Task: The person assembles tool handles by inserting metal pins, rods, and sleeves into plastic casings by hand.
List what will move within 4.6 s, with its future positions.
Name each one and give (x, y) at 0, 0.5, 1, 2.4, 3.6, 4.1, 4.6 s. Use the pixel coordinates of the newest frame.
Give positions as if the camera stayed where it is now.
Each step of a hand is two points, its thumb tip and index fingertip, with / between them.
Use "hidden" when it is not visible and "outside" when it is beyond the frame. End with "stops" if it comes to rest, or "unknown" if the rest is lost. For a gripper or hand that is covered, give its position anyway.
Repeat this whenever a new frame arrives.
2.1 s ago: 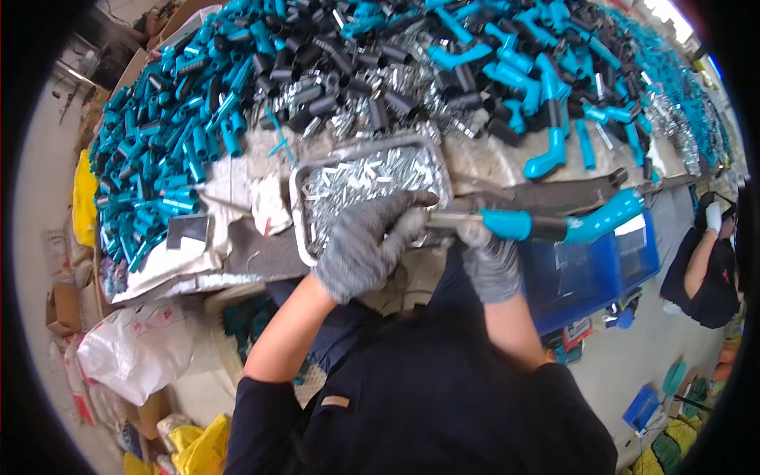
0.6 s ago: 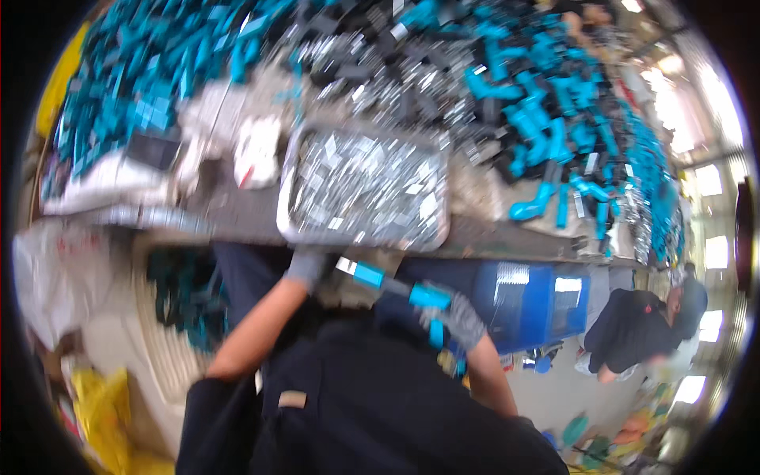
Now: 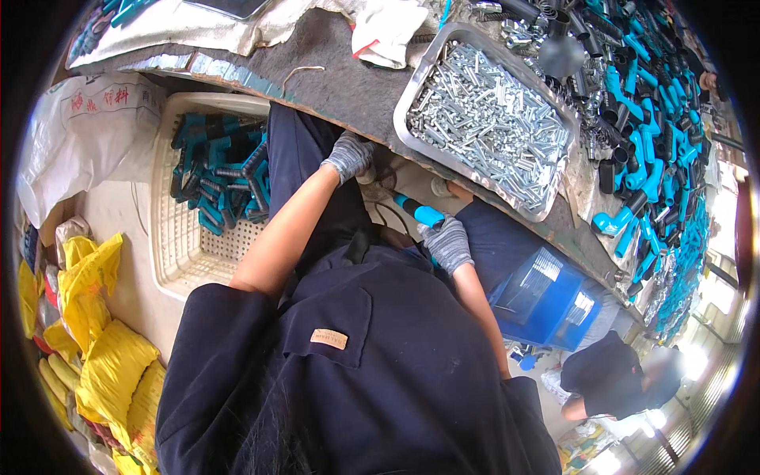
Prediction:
assembled teal and black tool handle: (418, 211) (383, 194) hidden hidden (442, 248) (297, 188) (242, 167)
left hand: (359, 163)/(363, 152) (381, 155)/(381, 133) (436, 239)/(441, 209) (439, 227)/(421, 209) (454, 266)/(433, 232) (218, 107)/(202, 108) (250, 150)/(247, 144)
right hand: (421, 226)/(430, 222) (388, 199)/(392, 189) (382, 209)/(395, 192) (399, 183)/(410, 180) (438, 192)/(422, 191) (442, 210)/(439, 193) (444, 221)/(440, 206)

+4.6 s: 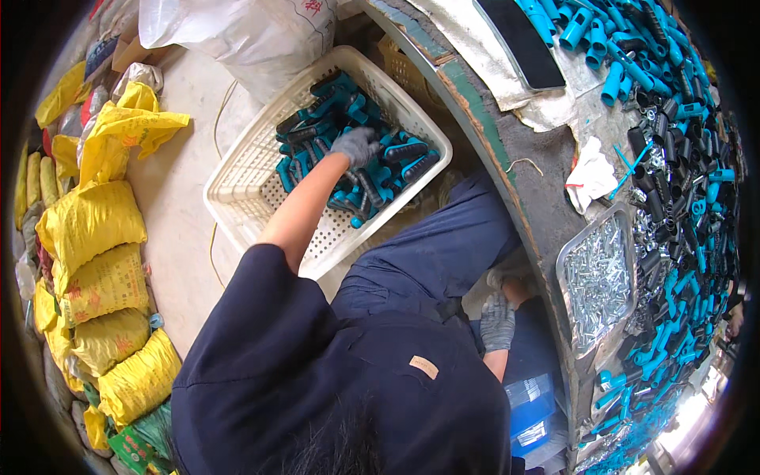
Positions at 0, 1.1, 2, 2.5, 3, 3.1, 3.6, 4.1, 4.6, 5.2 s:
silver metal sleeve: hidden hidden hidden hidden hidden hidden (675, 276) (653, 279) (595, 366) (589, 353)
left hand: (378, 152)/(376, 143) (368, 151)/(365, 132) (398, 153)/(375, 115) (586, 232)/(592, 182) (578, 242)/(579, 212) (578, 244)/(579, 215) (581, 240)/(591, 224) (583, 240)/(592, 226) (607, 216)/(611, 205) (580, 265)/(578, 235)
right hand: (485, 311)/(488, 297) (495, 319)/(491, 306) (530, 359)/(521, 339) (655, 309)/(663, 302) (679, 241)/(681, 230) (679, 242)/(680, 232) (681, 259)/(682, 261) (671, 254)/(670, 250) (624, 357)/(615, 346) (611, 354)/(607, 339)

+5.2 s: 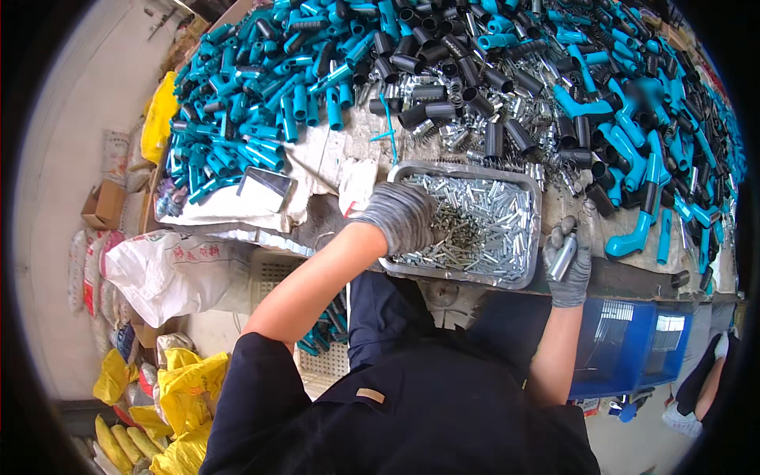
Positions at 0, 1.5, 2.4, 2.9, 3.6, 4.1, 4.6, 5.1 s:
silver metal sleeve: (563, 258) (513, 233) (504, 249) (467, 252) (433, 222) (425, 214) (447, 215) (431, 208)
angled teal pistol grip: (578, 107) (578, 107) (578, 107) (578, 107) (562, 95) (570, 100) stops
left hand: (435, 232)/(413, 219) (448, 241)/(443, 229) (492, 270)/(485, 224) (467, 271)/(462, 235) (437, 230)/(430, 223) (417, 224)/(419, 222) (435, 226)/(436, 218) (422, 218)/(422, 213)
right hand: (585, 230)/(567, 226) (559, 230)/(541, 212) (531, 247)/(508, 237) (520, 249)/(506, 243) (550, 98)/(567, 88) (556, 150)/(568, 123) (614, 356)/(613, 359) (595, 318)/(599, 315)

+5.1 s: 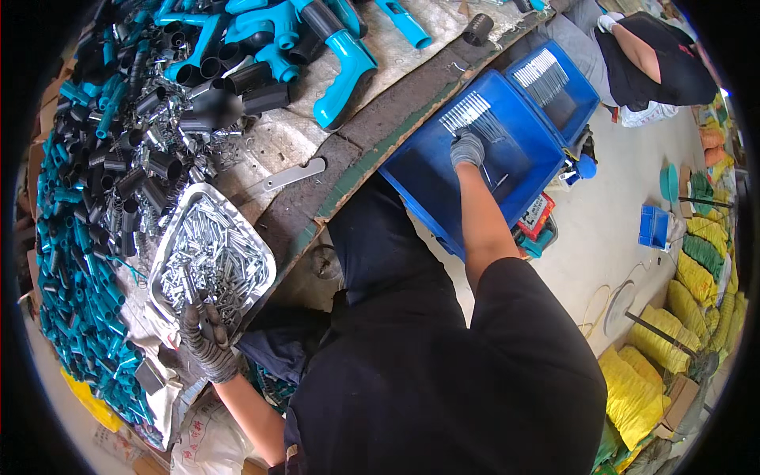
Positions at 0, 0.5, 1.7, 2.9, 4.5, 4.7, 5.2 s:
silver metal sleeve: (190, 289) (195, 289) (215, 323) (214, 315) (217, 285) (213, 279) (218, 330)
thin metal rod: (458, 134) (452, 138) (219, 283) (205, 282) hidden (210, 261) hidden
straight slotted teal casing: hidden hidden hidden hidden (90, 279) (151, 261) (244, 248)
left hand: (189, 308)/(194, 295) (187, 310)/(194, 296) (222, 340)/(216, 329) (220, 331)/(219, 319) (210, 288)/(218, 276) (212, 291)/(218, 280) (220, 346)/(219, 328)
right hand: (458, 139)/(459, 132) (454, 150)/(458, 152) (208, 266)/(220, 261) (197, 286)/(200, 266) (77, 274)/(92, 281) (127, 273)/(142, 234) (228, 230)/(238, 206)

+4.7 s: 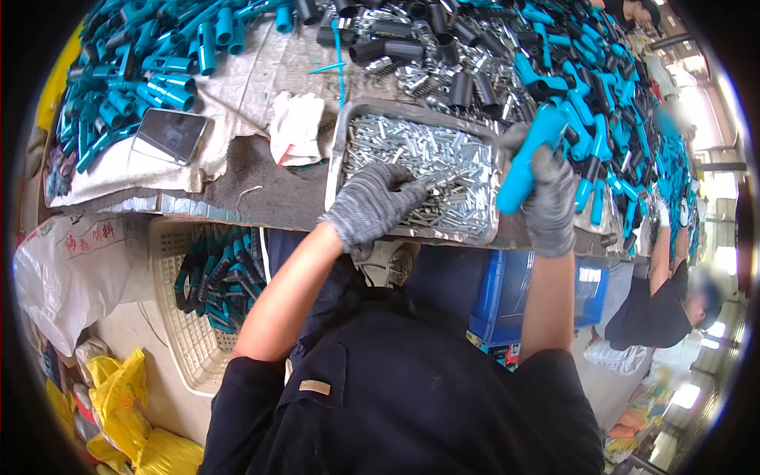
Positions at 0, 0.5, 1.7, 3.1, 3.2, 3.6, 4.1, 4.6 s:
silver metal sleeve: (425, 184) (441, 227) hidden (410, 225) (431, 227) (490, 232) (475, 260) (476, 259)
straight slotted teal casing: (531, 158) (500, 212) (394, 187) (463, 186) (469, 180) (518, 176) (475, 187) (476, 189)
left hand: (424, 191)/(410, 185) (440, 241)/(427, 223) (396, 217)/(381, 196) (453, 223)/(436, 186) (465, 214)/(447, 184) (429, 180)/(420, 169) (416, 175)/(409, 168) (418, 175)/(407, 165)
right hand: (540, 142)/(515, 126) (527, 201)/(521, 193) (441, 179)/(428, 164) (473, 191)/(451, 168) (485, 186)/(456, 164) (540, 178)/(509, 164) (495, 189)/(460, 187) (496, 190)/(463, 192)

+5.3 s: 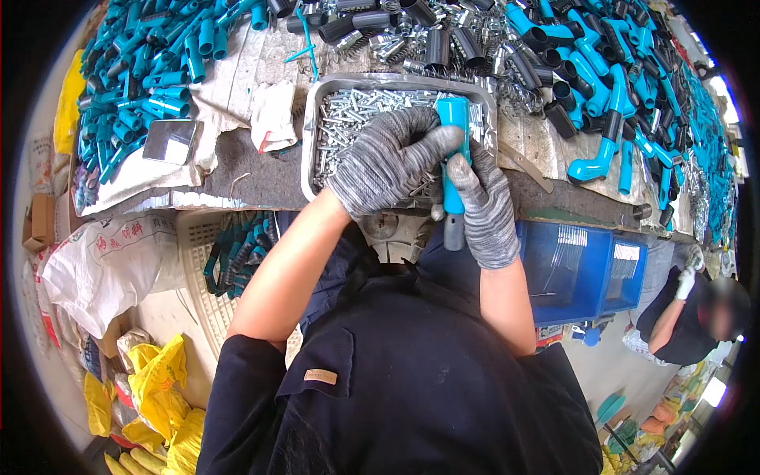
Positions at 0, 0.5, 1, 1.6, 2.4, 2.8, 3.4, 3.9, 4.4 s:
silver metal sleeve: (454, 232) (467, 237) (470, 257) (513, 210) (508, 261) (508, 253) (509, 242) hidden hidden
straight slotted teal casing: (455, 154) (464, 153) (468, 160) (561, 157) (485, 188) (469, 215) (516, 176) (526, 189) (540, 177)
black ribbed grip sleeve: hidden hidden hidden hidden (485, 126) (470, 174) (523, 147) (524, 169) (550, 155)
angled teal pistol grip: (526, 25) (526, 25) (526, 25) (526, 25) (526, 25) (526, 25) (526, 25) (526, 25) (545, 32)
left hand: (455, 141)/(444, 140) (417, 149)/(410, 140) (464, 160)/(461, 154) (529, 168)/(503, 163) (501, 115)/(495, 98) (483, 120)/(466, 112) (413, 44)/(416, 26) (540, 138)/(534, 126) (569, 48)/(554, 31)
right hand: (464, 153)/(446, 149) (488, 144)/(445, 140) (507, 154)/(434, 139) (578, 163)/(550, 147) (510, 201)/(471, 207) (478, 199)/(444, 197) (527, 155)/(502, 157) (523, 181)/(511, 166) (552, 167)/(542, 147)

